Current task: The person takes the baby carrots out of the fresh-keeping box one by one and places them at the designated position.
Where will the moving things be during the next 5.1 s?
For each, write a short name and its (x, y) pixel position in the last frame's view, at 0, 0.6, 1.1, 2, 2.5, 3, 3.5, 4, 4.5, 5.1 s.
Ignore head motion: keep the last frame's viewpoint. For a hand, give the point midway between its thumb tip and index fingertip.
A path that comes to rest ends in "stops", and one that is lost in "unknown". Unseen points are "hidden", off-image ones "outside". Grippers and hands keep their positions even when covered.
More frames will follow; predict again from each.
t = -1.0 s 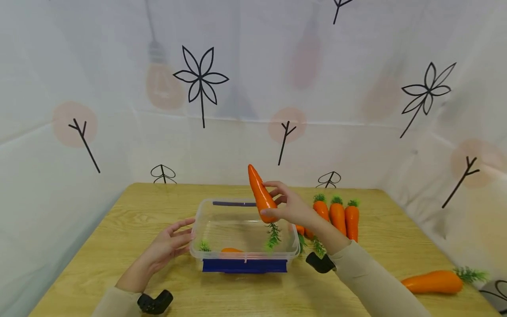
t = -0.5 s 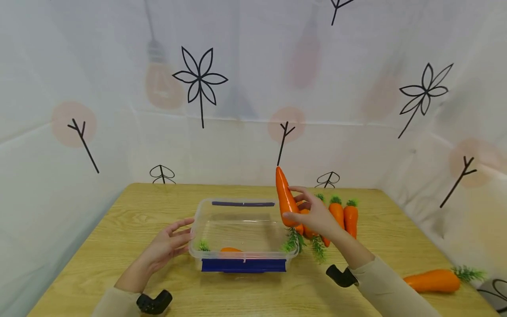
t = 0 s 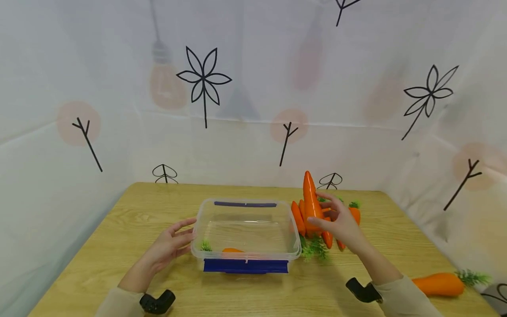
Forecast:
orange toy carrot with green leaves: (312, 207) (338, 213) (356, 220) (367, 231) stops
right hand: (319, 207) (347, 213) (365, 219) (376, 229) (376, 227) (380, 216) (362, 200) (341, 194) (317, 194) (283, 200)

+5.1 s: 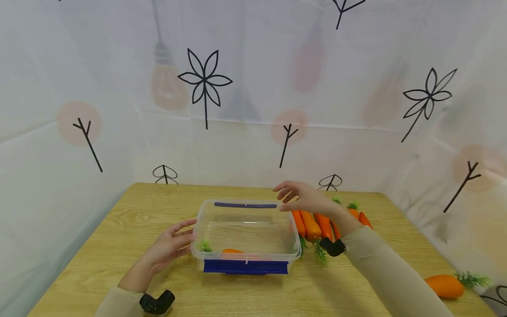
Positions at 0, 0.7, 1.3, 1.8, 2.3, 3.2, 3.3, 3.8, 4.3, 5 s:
orange toy carrot with green leaves: (239, 253) (239, 253) (239, 253) (247, 244) (246, 233) (256, 202) (259, 202) (282, 205) (311, 212) (350, 220)
right hand: (283, 201) (251, 221) (237, 251) (240, 243) (242, 231) (260, 193) (264, 191) (289, 194) (321, 199) (362, 209)

